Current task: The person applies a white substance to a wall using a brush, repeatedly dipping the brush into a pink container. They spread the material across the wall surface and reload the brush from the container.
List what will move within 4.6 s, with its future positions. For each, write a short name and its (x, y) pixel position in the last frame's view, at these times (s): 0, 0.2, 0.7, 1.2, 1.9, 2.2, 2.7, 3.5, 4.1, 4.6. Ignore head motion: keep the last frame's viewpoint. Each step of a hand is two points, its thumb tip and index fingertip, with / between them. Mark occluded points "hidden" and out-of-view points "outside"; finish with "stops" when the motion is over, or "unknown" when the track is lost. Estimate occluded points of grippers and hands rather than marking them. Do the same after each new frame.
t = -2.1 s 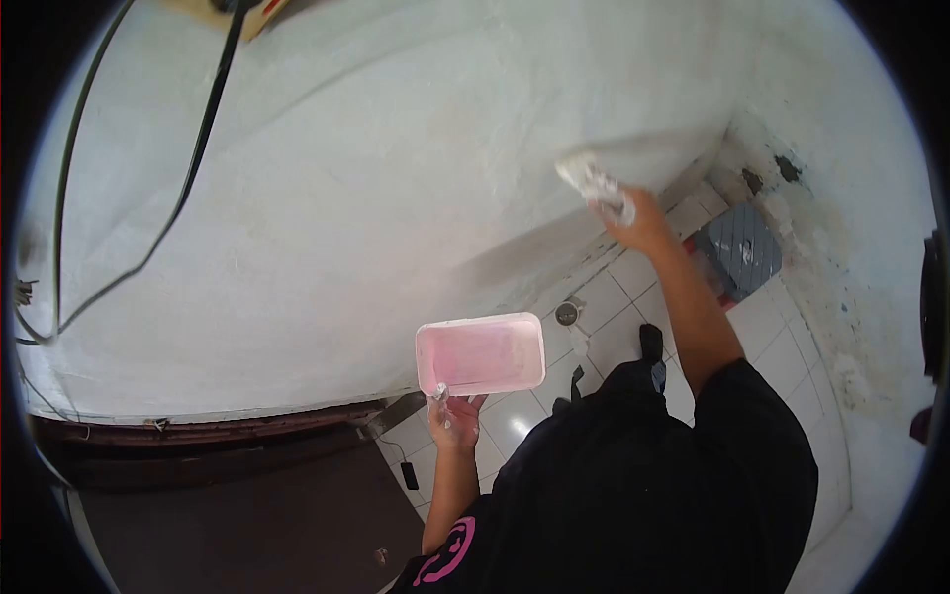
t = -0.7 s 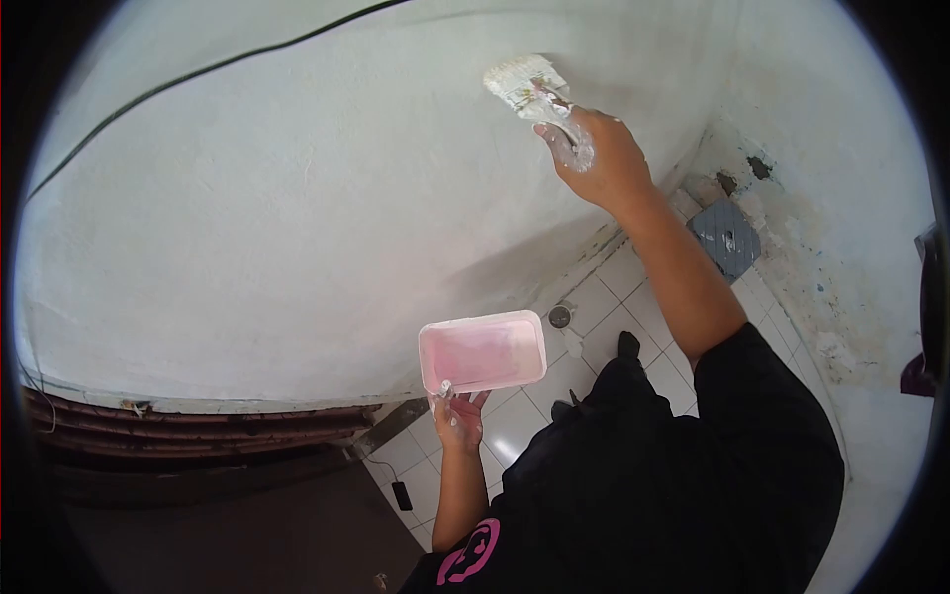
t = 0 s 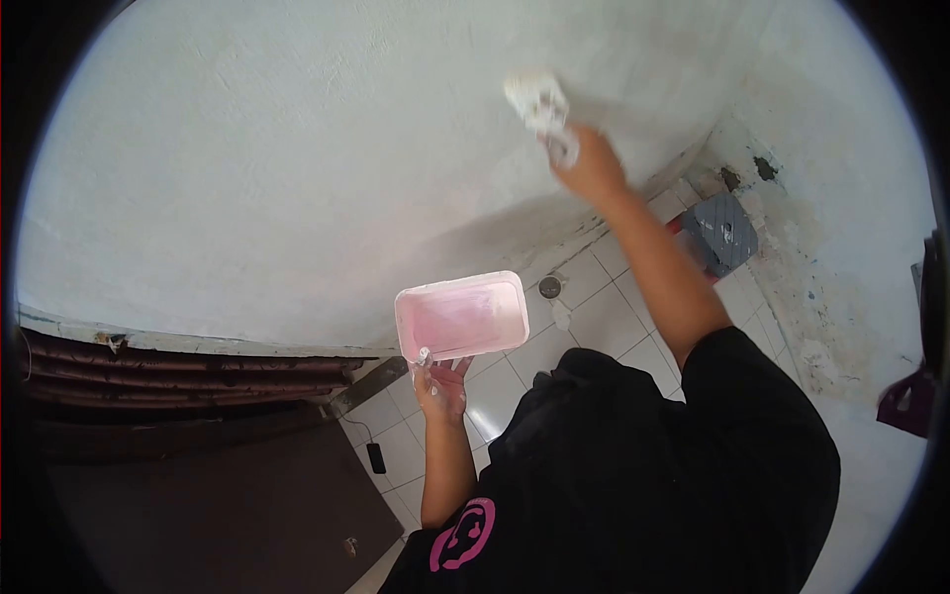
pink plastic container: (462, 318) (459, 318) (455, 319) (457, 312) (456, 322) (446, 324) (446, 324) (443, 313) (435, 322) (429, 323)
white-coated paintbrush: (543, 113) (545, 201) (523, 159) (553, 213) (450, 332) (498, 322) (453, 327) (510, 326) (491, 331) (495, 328)
left hand: (421, 354)/(421, 334) (418, 355)/(419, 334) (413, 358)/(418, 336) (423, 349)/(419, 325) (429, 360)/(419, 328) (417, 360)/(407, 333) (417, 359)/(403, 331) (404, 343)/(399, 322) (408, 357)/(390, 335) (407, 356)/(387, 336)
right hand: (550, 143)/(553, 127) (550, 217)/(550, 205) (531, 186)/(532, 173) (572, 235)/(557, 214) (467, 340)/(473, 333) (528, 335)/(526, 317) (489, 345)/(487, 340) (558, 337)/(544, 330) (522, 319)/(522, 328) (536, 320)/(529, 322)

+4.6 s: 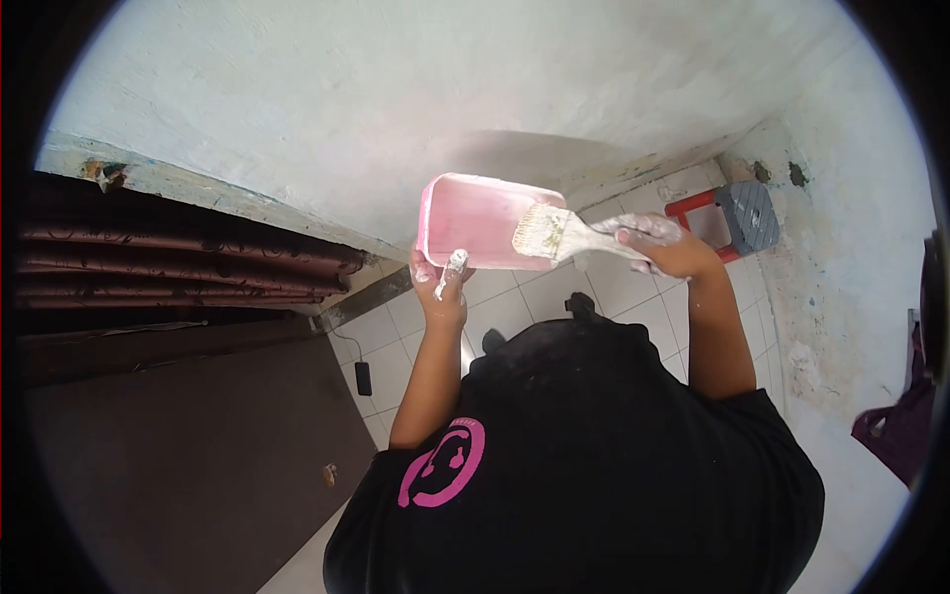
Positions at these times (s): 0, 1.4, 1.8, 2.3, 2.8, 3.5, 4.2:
pink plastic container: (491, 223) (478, 249) (472, 253) (465, 255) (445, 267) (388, 293) (374, 280)
white-coated paintbrush: (568, 238) (594, 104) (661, 5) (614, 110) (573, 154) (557, 183) (549, 162)
left hand: (462, 254)/(438, 231) (443, 277)/(427, 261) (439, 281)/(423, 267) (428, 284)/(411, 264) (405, 298)/(393, 274) (339, 325)/(348, 299) (323, 311)/(337, 285)
right hand: (616, 236)/(601, 240) (606, 131)/(608, 138) (688, 41)/(680, 48) (628, 132)/(633, 134) (584, 166)/(583, 171) (567, 190)/(570, 196) (557, 182)/(565, 188)

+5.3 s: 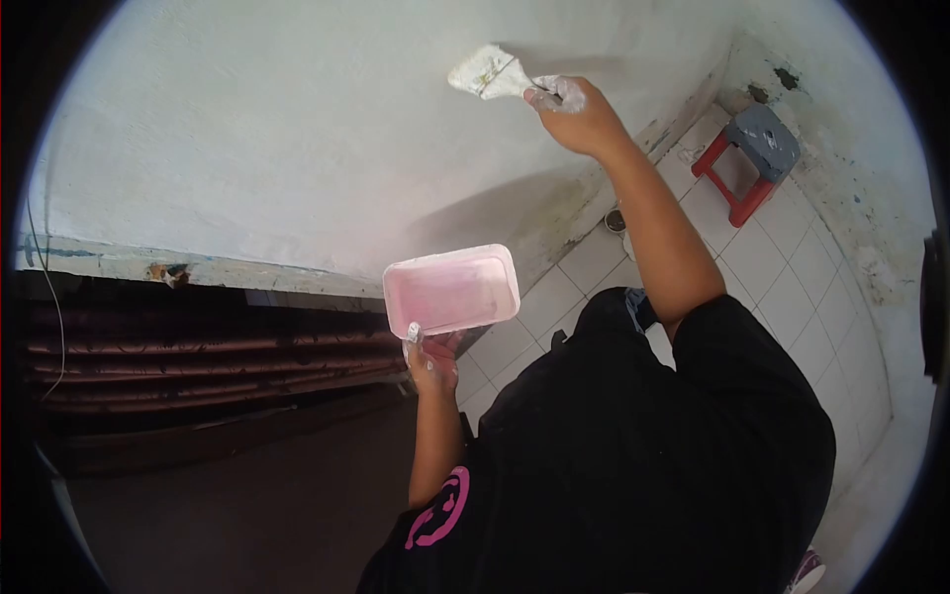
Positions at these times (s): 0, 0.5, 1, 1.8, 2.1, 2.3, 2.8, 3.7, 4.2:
pink plastic container: (451, 291) (450, 290) (481, 268) (645, 198) (645, 215) (641, 215) (625, 218) (588, 217) (545, 242)
white-coated paintbrush: (505, 79) (524, 159) (558, 193) (638, 196) (678, 211) (645, 197) (634, 209) (591, 206) (534, 228)
left hand: (410, 329)/(417, 307) (409, 326)/(418, 306) (446, 300)/(451, 285) (629, 227)/(591, 204) (630, 243)/(579, 218) (631, 242)/(583, 218) (619, 248)/(577, 234) (581, 247)/(532, 239) (535, 277)/(496, 268)
right hand: (529, 97)/(538, 99) (537, 172)/(544, 177) (564, 204)/(571, 205) (680, 212)/(666, 203) (719, 212)/(704, 214) (704, 199)/(692, 197) (686, 206)/(678, 206) (634, 217)/(620, 209) (564, 231)/(568, 232)

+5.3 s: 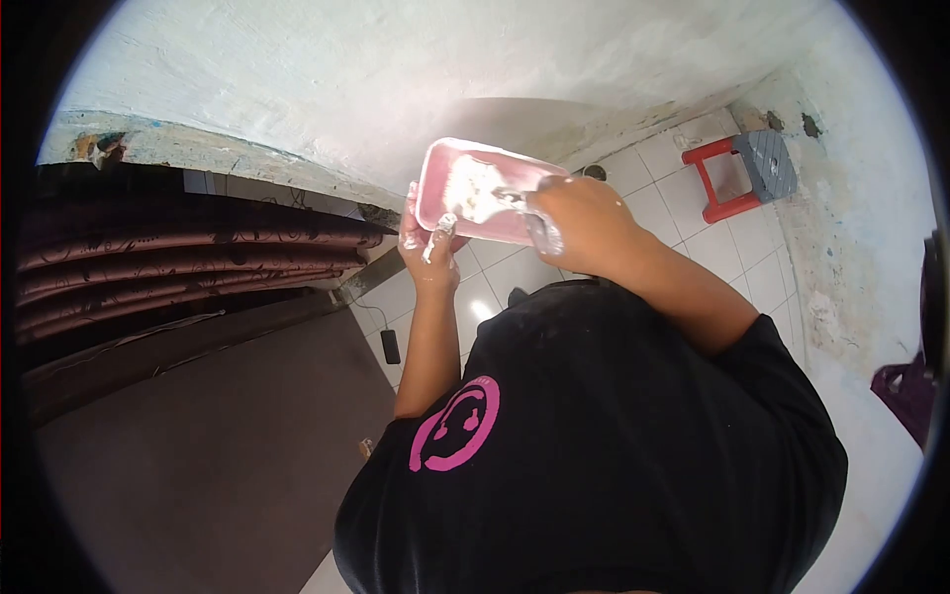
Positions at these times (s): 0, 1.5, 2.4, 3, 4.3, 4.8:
pink plastic container: (491, 192) (489, 204) (488, 227) (470, 245) (414, 270) (447, 228)
white-coated paintbrush: (487, 193) (560, 106) outside (505, 71) (451, 152) (503, 197)
left hand: (448, 219)/(418, 185) (450, 236)/(422, 218) (454, 261)/(426, 248) (440, 279)/(411, 267) (387, 306)/(366, 294) (406, 263)/(376, 235)
right hand: (545, 226)/(543, 217) (564, 118)/(562, 121) outside (515, 68)/(510, 96) (450, 150)/(447, 171) (550, 229)/(549, 225)

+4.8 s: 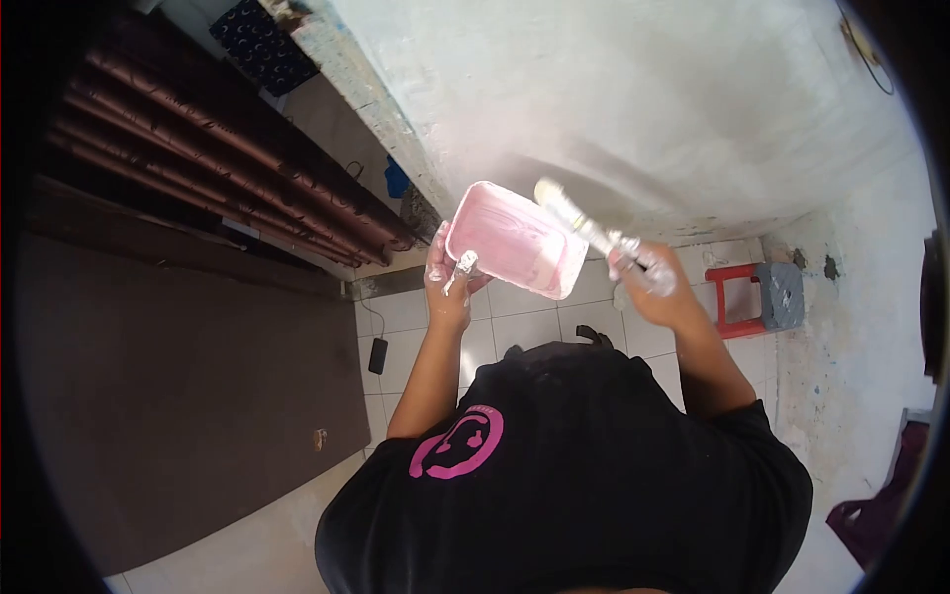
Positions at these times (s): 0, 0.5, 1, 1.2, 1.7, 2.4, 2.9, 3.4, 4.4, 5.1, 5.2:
pink plastic container: (515, 241) (595, 245) (572, 232) (560, 218) (534, 229) (537, 219) (549, 211) (525, 219) (528, 227) (546, 231) (545, 230)
white-coated paintbrush: (582, 224) (583, 231) (611, 245) (630, 230) (626, 190) (731, 82) outside (685, 59) (693, 11) (680, 69) (690, 46)
left hand: (473, 253)/(449, 224) (560, 250)/(543, 220) (538, 243)/(505, 213) (522, 233)/(493, 207) (494, 242)/(470, 219) (486, 232)/(465, 201) (501, 224)/(477, 193) (479, 235)/(459, 207) (483, 239)/(467, 214) (501, 240)/(484, 215) (501, 239)/(484, 213)
right hand: (611, 259)/(607, 260) (618, 268)/(616, 257) (636, 265)/(626, 252) (658, 251)/(640, 247) (645, 212)/(633, 208) (770, 226)/(733, 91) outside (674, 82)/(680, 78) (704, 52)/(684, 19) (711, 105)/(687, 84) (722, 97)/(698, 77)

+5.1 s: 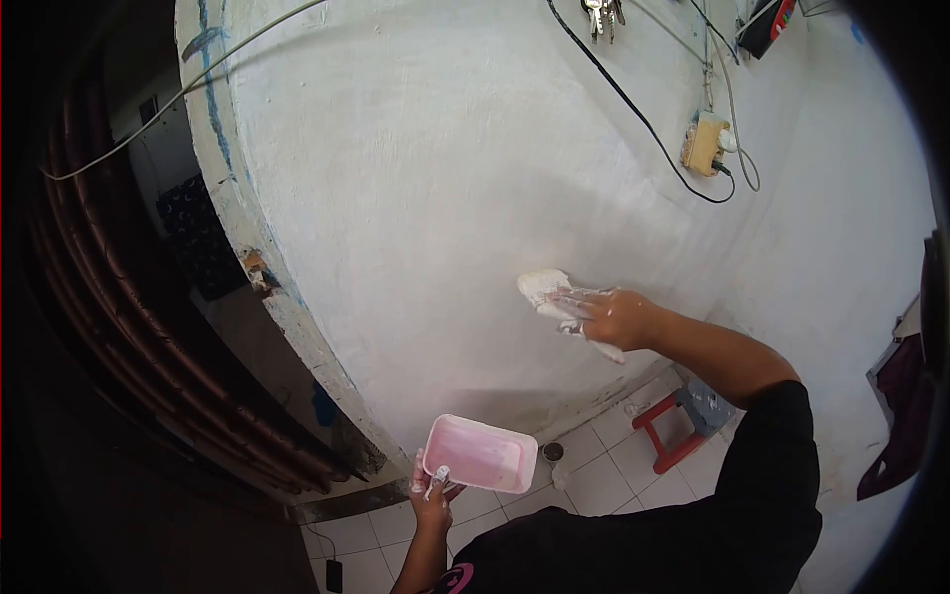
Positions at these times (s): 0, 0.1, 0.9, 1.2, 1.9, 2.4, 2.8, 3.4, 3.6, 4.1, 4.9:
pink plastic container: (481, 454) (481, 454) (478, 456) (482, 458) (485, 459) (485, 457) (481, 457) (484, 455) (487, 457) (480, 463) (468, 473)
white-coated paintbrush: (563, 303) (567, 282) (629, 165) (588, 258) (592, 251) (561, 210) (532, 245) (544, 151) (505, 242) (448, 235) (461, 352)
right hand: (590, 324)/(569, 314) (597, 314)/(577, 306) (648, 186)/(630, 175) (610, 293)/(605, 285) (620, 280)/(608, 268) (592, 244)/(574, 231) (566, 283)/(561, 270) (567, 204)/(546, 186) (519, 285)/(510, 274) (467, 284)/(463, 268) (492, 384)/(482, 369)

